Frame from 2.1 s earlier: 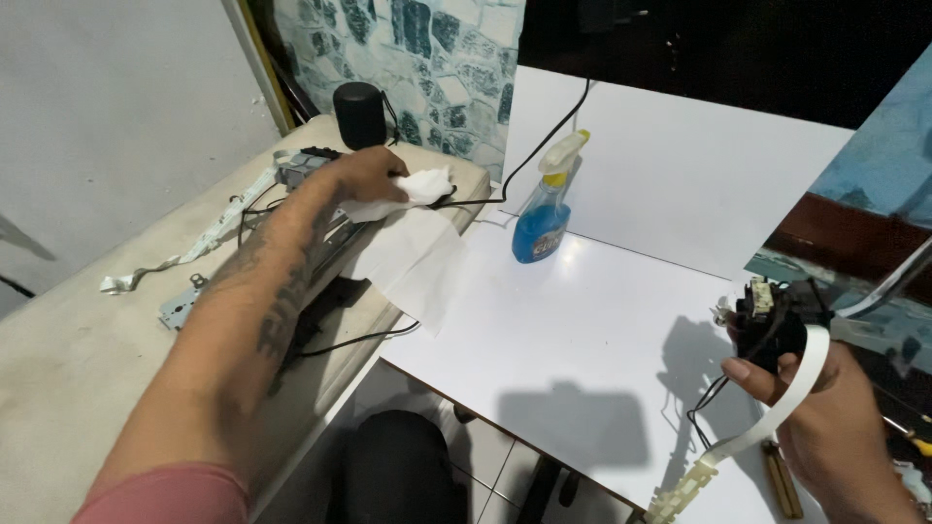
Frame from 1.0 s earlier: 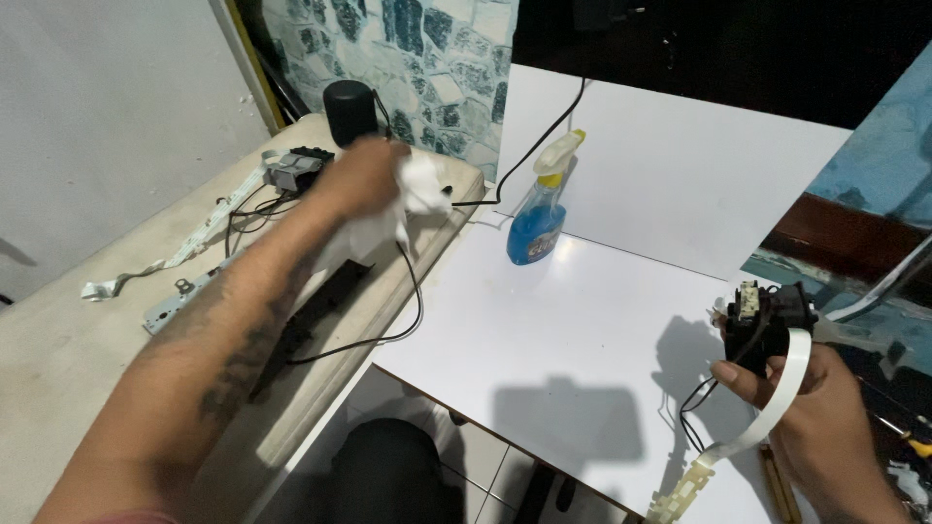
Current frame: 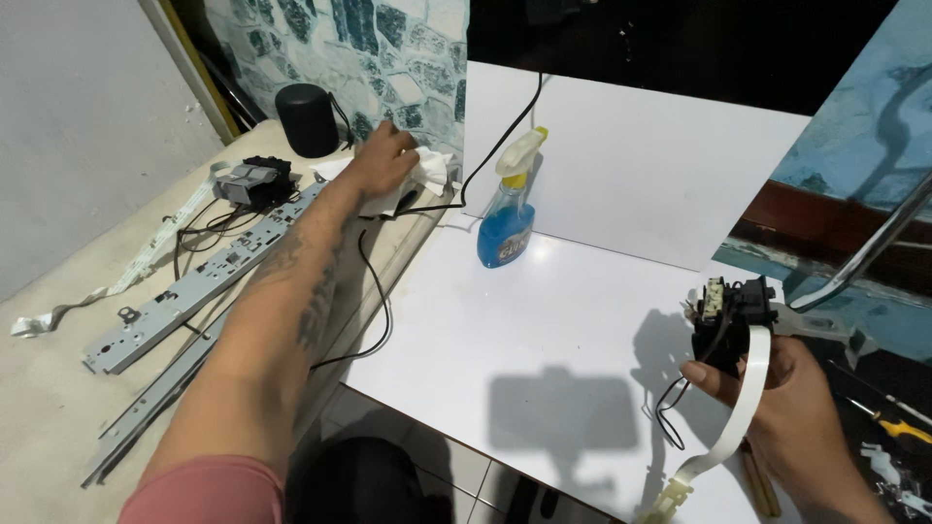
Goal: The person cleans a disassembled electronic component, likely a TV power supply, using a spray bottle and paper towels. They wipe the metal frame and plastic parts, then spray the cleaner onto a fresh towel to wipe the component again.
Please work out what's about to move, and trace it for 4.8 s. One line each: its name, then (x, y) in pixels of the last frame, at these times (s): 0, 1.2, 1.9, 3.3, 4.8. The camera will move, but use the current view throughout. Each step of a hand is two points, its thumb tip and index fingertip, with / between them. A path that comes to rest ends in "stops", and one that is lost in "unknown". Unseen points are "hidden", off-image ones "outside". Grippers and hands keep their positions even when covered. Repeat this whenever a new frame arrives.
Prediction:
black printer carriage with ribbon cable: (731, 317) (707, 327) (703, 328) (761, 337) (730, 340)
narrow metal rail: (182, 371) (227, 319) (237, 314) (529, 387) (522, 413)
bunch of white paper towels: (400, 178) (382, 178) stops
left hand: (417, 151)/(415, 153) (200, 323)/(187, 351) (219, 333)/(208, 332) (443, 467)/(444, 436) (447, 490)/(451, 463)
right hand: (683, 366)/(754, 389) (660, 383)/(679, 366) (660, 386)/(673, 356) (715, 397)/(763, 359) (693, 382)/(739, 337)

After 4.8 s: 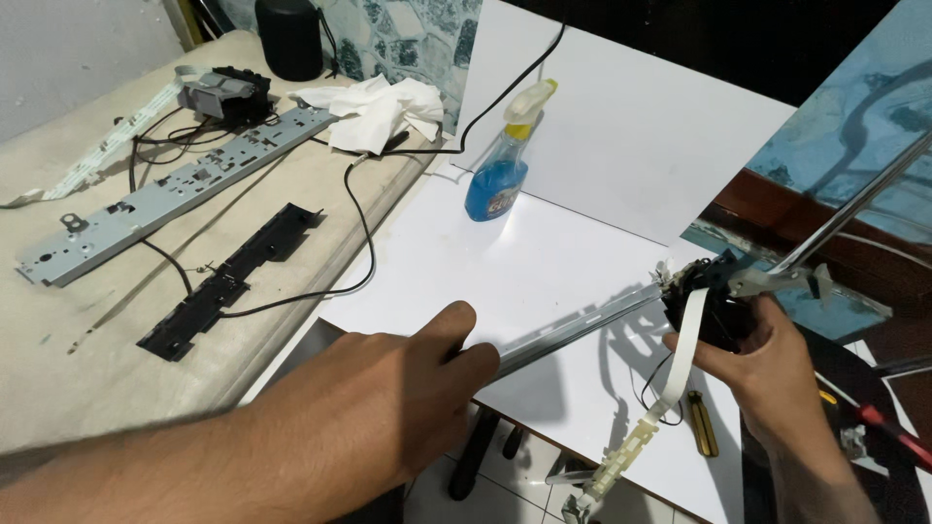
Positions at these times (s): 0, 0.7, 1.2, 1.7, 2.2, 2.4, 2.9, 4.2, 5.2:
black printer carriage with ribbon cable: (708, 301) (699, 304) (685, 305) (686, 302) (689, 302) (694, 298) (660, 309) (633, 317) (634, 321)
narrow metal rail: (524, 351) (529, 349) (540, 341) (549, 330) (554, 325) (560, 323) (562, 315) (591, 287) (617, 285)
left hand: (456, 414)/(462, 388) (457, 407)/(468, 390) (455, 402)/(486, 385) (479, 351)/(489, 357) (499, 351)/(499, 343) (496, 351)/(499, 343) (516, 332)/(516, 331) (531, 312)/(533, 300) (568, 305)/(563, 298)
right hand: (672, 336)/(714, 301) (665, 339)/(711, 292) (649, 339)/(695, 298) (647, 334)/(696, 291) (651, 334)/(696, 287) (658, 329)/(706, 293) (623, 342)/(674, 293) (600, 352)/(663, 292) (596, 357)/(662, 295)

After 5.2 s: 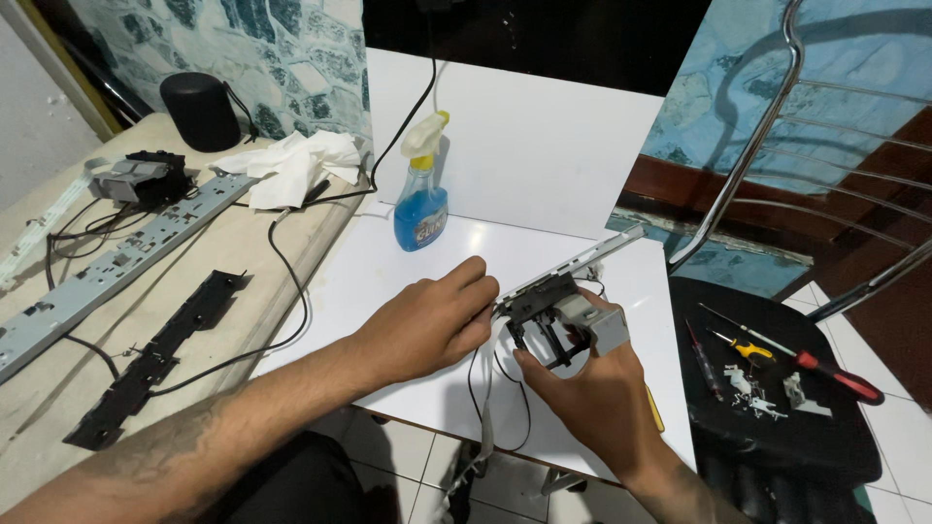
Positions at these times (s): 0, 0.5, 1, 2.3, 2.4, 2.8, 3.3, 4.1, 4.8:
black printer carriage with ribbon cable: (550, 319) (562, 311) (570, 309) (583, 306) (584, 307) (585, 308) (586, 305) (600, 304) (606, 302)
narrow metal rail: (527, 288) (545, 279) (549, 278) (528, 299) (528, 299) (529, 301) (531, 297) (543, 295) (557, 293)
left hand: (485, 316)/(480, 311) (497, 315)/(495, 306) (492, 322)/(493, 310) (304, 285)/(322, 267) (273, 281)/(292, 262) (202, 274)/(203, 278) (361, 433)/(371, 413) (502, 448)/(491, 430) (413, 446)/(410, 424)
right hand: (523, 360)/(570, 290) (531, 347)/(590, 285) (542, 342)/(585, 292) (552, 339)/(601, 305) (555, 339)/(603, 305) (556, 341)/(603, 309) (559, 341)/(605, 306) (568, 332)/(619, 304) (578, 331)/(628, 303)

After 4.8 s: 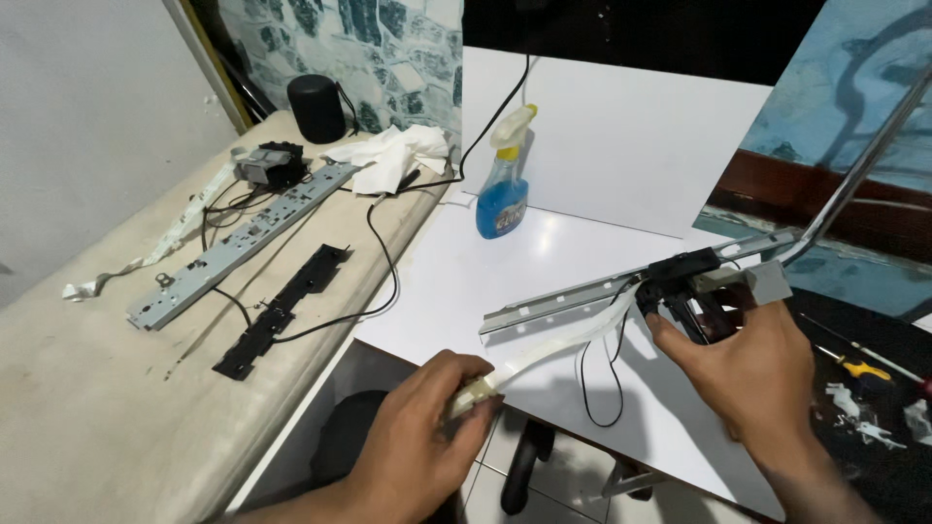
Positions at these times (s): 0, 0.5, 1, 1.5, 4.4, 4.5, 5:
black printer carriage with ribbon cable: (689, 293) (651, 299) (635, 288) (628, 288) (590, 285) stops
narrow metal rail: (636, 281) (614, 292) (603, 287) (591, 292) (593, 311) stops
bunch of white paper towels: (395, 156) (395, 156) (395, 156) (395, 156) (389, 144) (385, 139) (371, 144)
left hand: (490, 402)/(488, 383) (526, 408)/(513, 393) (528, 408)/(516, 394) (529, 414)/(511, 379) (340, 103)/(324, 112) (330, 84)/(307, 97) (340, 77)/(340, 75)
right hand: (657, 319)/(714, 297) (627, 322)/(686, 299) (616, 310)/(658, 289) (610, 310)/(653, 305) (683, 410)/(686, 383) (651, 318)/(659, 300) (524, 178)/(529, 167)

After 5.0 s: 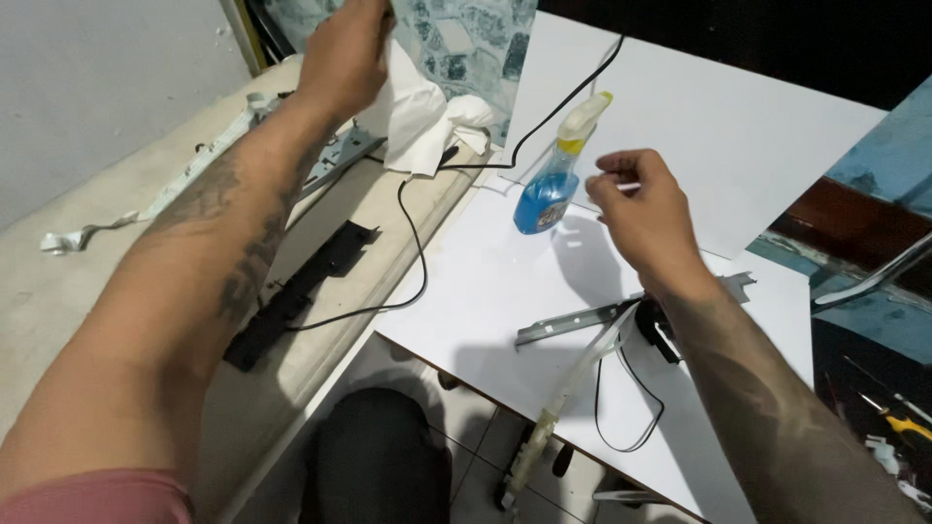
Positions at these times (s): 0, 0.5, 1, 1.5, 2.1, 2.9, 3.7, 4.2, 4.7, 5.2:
bunch of white paper towels: (415, 111) (445, 130) (464, 138) (468, 127) (429, 133) (420, 110) (439, 130) stops
single white paper towel: hidden hidden (484, 111) (497, 97) (499, 65) (608, 53) (574, 181) (493, 75) (596, 38) (549, 155)
spray bottle of blue cleaner: (550, 182) (550, 182) (550, 182) (550, 182) (550, 182) (550, 182) (550, 182) (550, 182) (586, 160) (653, 244)
left hand: (386, 24)/(385, 22) (429, 89)/(446, 78) (451, 82)/(481, 55) (496, 56)/(493, 73) (457, 106)/(446, 93) (337, 87)/(344, 53) (487, 99)/(487, 57) (475, 90)/(510, 52) (580, 95)/outside (551, 156)/(549, 119)
right hand: (595, 177)/(598, 164) (465, 152)/(499, 98) (468, 134)/(482, 120) (473, 112)/(482, 105) (514, 53)/(520, 58) (636, 34)/(620, 30) (601, 176)/(588, 168) (617, 161)/(613, 149) (570, 142)/(611, 127) (697, 128)/(645, 127)

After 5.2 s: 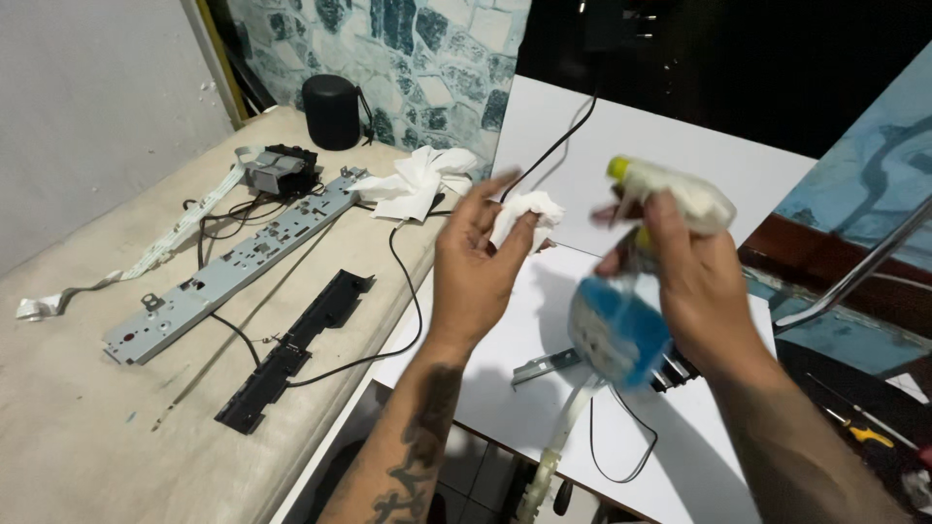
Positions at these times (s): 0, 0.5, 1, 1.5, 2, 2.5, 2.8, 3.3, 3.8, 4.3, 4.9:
single white paper towel: (529, 217) (558, 247) (563, 252) (572, 259) (586, 269) (572, 269) (575, 272) (625, 320) (697, 398) (646, 438) (625, 445)
spray bottle of blue cleaner: (629, 298) (645, 348) (656, 360) (675, 370) (715, 374) (817, 334) (790, 323) stops
left hand: (531, 218)/(527, 184) (566, 247)/(578, 231) (566, 250)/(574, 238) (573, 256)/(581, 244) (579, 265)/(587, 246) (567, 263)/(561, 255) (569, 266)/(561, 255) (616, 316)/(597, 316) (597, 428)/(566, 396) (574, 457)/(561, 444) (570, 456)/(589, 441)
right hand: (659, 197)/(613, 190) (594, 258)/(590, 264) (603, 266)/(603, 289) (625, 266)/(622, 294) (732, 254)/(692, 285) (887, 270)/(878, 253) (857, 271)/(848, 261) (757, 371)/(775, 335) (710, 386)/(723, 393) (667, 438)/(673, 420) (632, 445)/(641, 420)

